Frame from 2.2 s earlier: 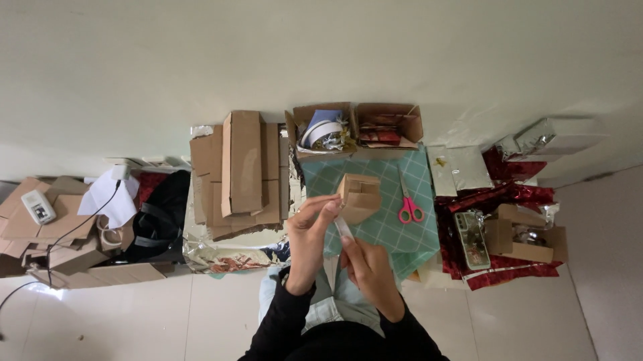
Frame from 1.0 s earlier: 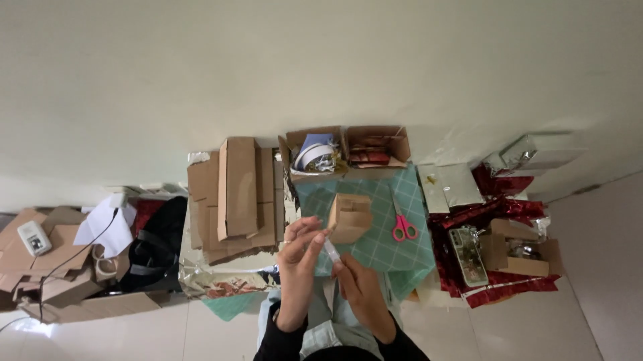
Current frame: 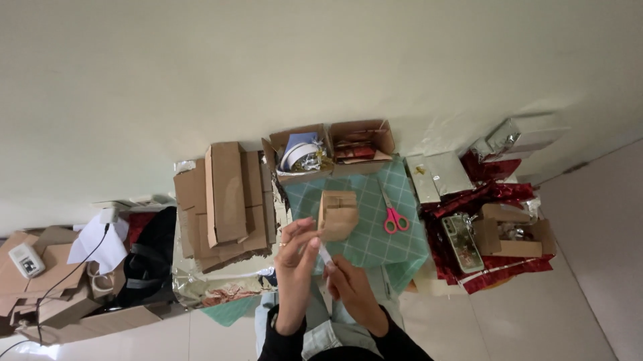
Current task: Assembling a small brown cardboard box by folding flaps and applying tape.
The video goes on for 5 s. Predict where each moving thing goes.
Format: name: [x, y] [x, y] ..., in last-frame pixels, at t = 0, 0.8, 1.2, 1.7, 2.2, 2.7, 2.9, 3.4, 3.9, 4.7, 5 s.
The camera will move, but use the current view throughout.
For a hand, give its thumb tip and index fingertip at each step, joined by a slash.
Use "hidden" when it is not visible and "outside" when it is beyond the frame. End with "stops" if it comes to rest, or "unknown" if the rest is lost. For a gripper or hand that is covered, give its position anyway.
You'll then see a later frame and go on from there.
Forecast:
pink-handled scissors: [392, 214] [392, 214] [390, 212] [388, 222] [391, 244] [383, 269] [375, 263] [374, 266] [369, 265] [374, 262] [384, 262]
roll of clear tape: [325, 257] [324, 245] [306, 249] [305, 245] [313, 245] [312, 246] [311, 248] [313, 251] [315, 254] [314, 258] [309, 266]
left hand: [319, 242]/[327, 237] [330, 262]/[305, 213] [324, 259]/[298, 209] [322, 258]/[301, 211] [328, 263]/[312, 217] [325, 264]/[311, 219] [322, 264]/[312, 218] [322, 266]/[317, 221] [322, 268]/[322, 223] [321, 273]/[321, 224] [315, 283]/[318, 232]
right hand: [331, 266]/[326, 279] [383, 245]/[366, 250] [388, 234]/[390, 224] [384, 229]/[397, 230] [387, 261]/[390, 233] [379, 299]/[388, 248] [386, 289]/[380, 258] [393, 291]/[381, 261] [388, 286]/[375, 260] [393, 279]/[379, 256] [403, 281]/[387, 257]

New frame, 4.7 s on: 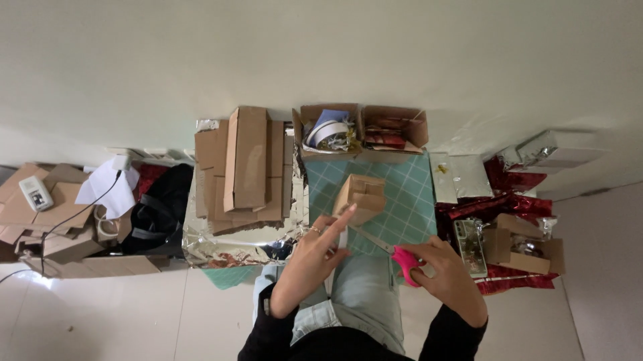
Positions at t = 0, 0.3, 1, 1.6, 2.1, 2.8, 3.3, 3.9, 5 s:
pink-handled scissors: [396, 253] [408, 255] [407, 278] [418, 280] [421, 278] [410, 224] [384, 220] [390, 216] [390, 216]
roll of clear tape: [341, 240] [335, 247] [331, 264] [346, 266] [354, 283] [326, 211] [324, 204] [382, 241] [408, 193]
left hand: [344, 255]/[354, 206] [337, 264]/[350, 214] [334, 283]/[356, 239] [338, 287]/[363, 247] [342, 305]/[371, 257] [328, 223]/[318, 178] [328, 224]/[310, 183] [372, 266]/[348, 207] [351, 236]/[362, 205]
right hand: [412, 273]/[401, 248] [421, 276]/[410, 250] [412, 295]/[398, 275] [421, 298]/[406, 280] [425, 299]/[411, 276] [396, 235]/[407, 225] [379, 231]/[382, 230] [387, 240]/[389, 231] [390, 222]/[382, 206]

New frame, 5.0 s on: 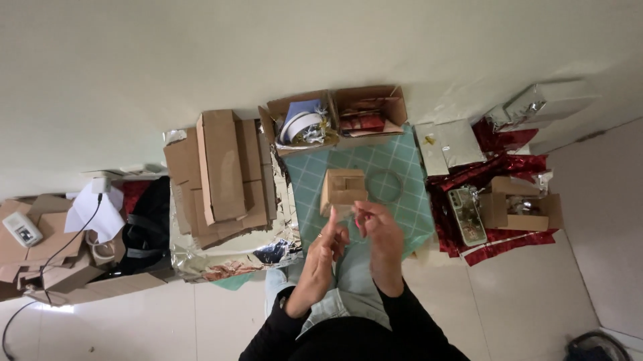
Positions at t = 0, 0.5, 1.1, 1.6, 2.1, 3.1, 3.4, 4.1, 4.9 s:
small brown cardboard box: [344, 192] [344, 192] [343, 198] [345, 202] stops
strip of clear tape: [344, 208] [369, 181] [396, 153] [395, 150] [390, 157] [391, 162] [391, 161] [385, 166] [389, 173]
left hand: [328, 245]/[337, 208] [337, 233]/[326, 204] [345, 202]/[337, 176] [342, 201]/[343, 185] [332, 203]/[342, 183] [337, 208]/[347, 189] [337, 207]/[348, 190] [335, 201]/[347, 188] [345, 207]/[344, 188]
right hand: [369, 221]/[359, 205] [384, 208]/[384, 208] [350, 200]/[397, 161] [370, 191]/[396, 161] [359, 196]/[392, 168] [362, 207]/[392, 172] [360, 203]/[393, 172] [361, 200]/[387, 175] [355, 211]/[392, 178]

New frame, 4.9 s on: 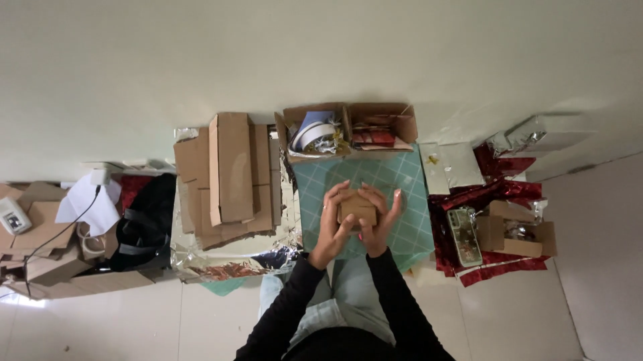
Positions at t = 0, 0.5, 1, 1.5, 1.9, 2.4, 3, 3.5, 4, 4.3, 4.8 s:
right hand: [361, 219]/[400, 189] [366, 210]/[393, 181] [367, 195]/[374, 200] [357, 202]/[369, 206] [355, 201]/[367, 205] [356, 209]/[364, 204] [360, 206]/[368, 202] [359, 205]/[369, 204] [359, 207]/[361, 186] [359, 202]/[355, 179] [358, 197]/[347, 173]

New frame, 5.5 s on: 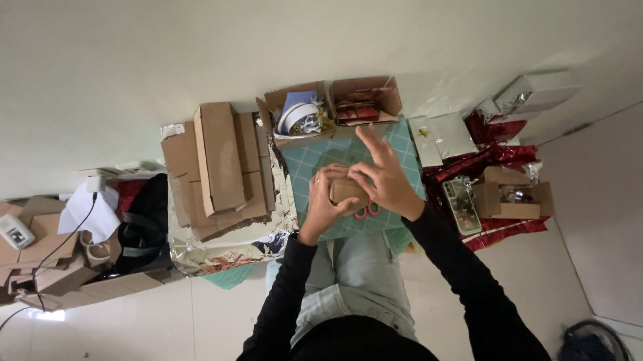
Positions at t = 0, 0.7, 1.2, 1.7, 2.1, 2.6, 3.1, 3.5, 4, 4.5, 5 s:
left hand: [361, 199]/[343, 176] [365, 204]/[347, 176] [367, 206]/[347, 176] [367, 206]/[347, 176] [365, 208]/[346, 175] [363, 208]/[344, 176] [362, 208]/[343, 177] [362, 206]/[344, 176] [362, 207]/[344, 177] stops
right hand: [350, 173]/[353, 175] [352, 171]/[356, 173] [352, 180]/[356, 183] [350, 181]/[353, 183] [350, 190]/[355, 193] [352, 176]/[355, 181] [349, 184]/[351, 188] [355, 174]/[355, 178] [350, 183]/[355, 139] [354, 184]/[340, 141] [360, 176]/[359, 132]

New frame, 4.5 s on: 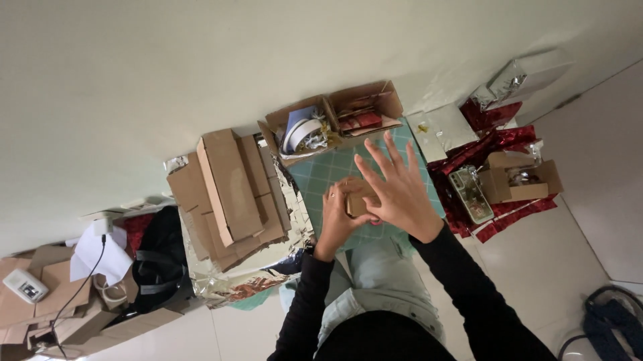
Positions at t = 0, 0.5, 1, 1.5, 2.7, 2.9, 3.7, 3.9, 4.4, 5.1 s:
left hand: [381, 219]/[360, 189] [381, 221]/[362, 187] [381, 221]/[358, 184] [382, 222]/[363, 186] [365, 207]/[359, 178] [366, 198]/[344, 161] [361, 204]/[358, 170] [346, 203]/[356, 170] [358, 213]/[354, 202] [373, 218]/[366, 202]
right hand: [368, 193]/[352, 155] [373, 185]/[369, 143] [374, 186]/[367, 146] [373, 196]/[365, 153] [359, 192]/[364, 151] [365, 185]/[361, 152] [368, 195]/[359, 155] [365, 191]/[360, 158] [350, 220]/[360, 188] [347, 224]/[371, 187]

